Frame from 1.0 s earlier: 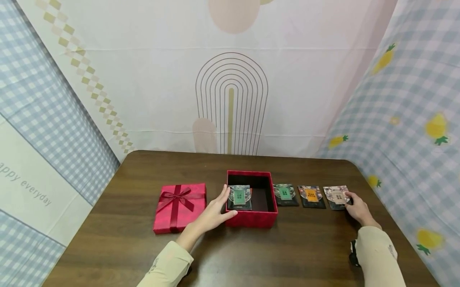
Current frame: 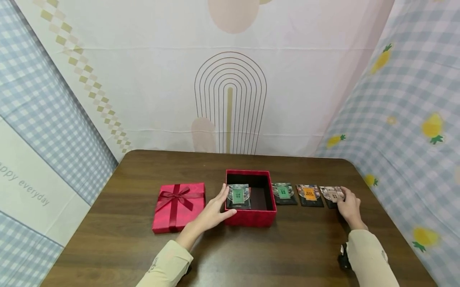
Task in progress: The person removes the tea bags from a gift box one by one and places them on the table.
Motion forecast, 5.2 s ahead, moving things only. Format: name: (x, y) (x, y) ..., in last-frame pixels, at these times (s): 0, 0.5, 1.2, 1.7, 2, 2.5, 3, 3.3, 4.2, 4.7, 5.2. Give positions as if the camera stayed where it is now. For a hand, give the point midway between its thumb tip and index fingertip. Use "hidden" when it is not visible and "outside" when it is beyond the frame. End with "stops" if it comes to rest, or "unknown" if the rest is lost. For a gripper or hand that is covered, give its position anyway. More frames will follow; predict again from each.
green tea bag: (239, 196) (239, 196) (239, 196) (239, 196) (239, 196) (238, 196) (237, 195) (236, 190) (238, 186) (244, 182) (264, 184)
right hand: (342, 192) (323, 185) (283, 179) (265, 178) (252, 181) (246, 193) (244, 194) (239, 197) (245, 190) (253, 186) (274, 190)

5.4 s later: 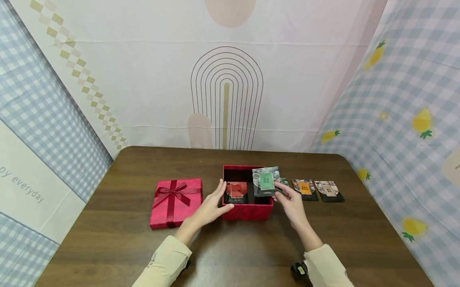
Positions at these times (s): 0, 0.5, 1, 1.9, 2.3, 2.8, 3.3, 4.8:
green tea bag: (267, 182) (280, 191) (288, 195) (289, 205) (286, 210) stops
right hand: (277, 188) (290, 198) (296, 201) (299, 210) (296, 216) (295, 219) (296, 220) (264, 183)

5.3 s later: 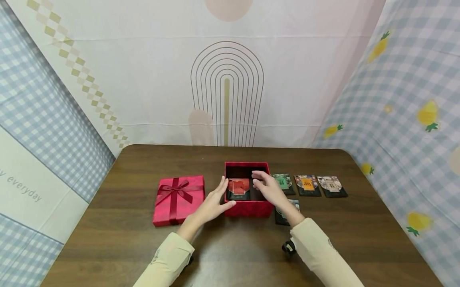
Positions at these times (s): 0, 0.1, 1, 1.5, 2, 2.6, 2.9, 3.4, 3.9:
red tea bag: (239, 189) (239, 189) (239, 189) (237, 189) (237, 184) (236, 181) (237, 176) (258, 171) (283, 184)
right hand: (254, 177) (252, 176) (245, 186) (241, 187) (242, 182) (239, 182) (243, 176) (265, 173) (292, 186)

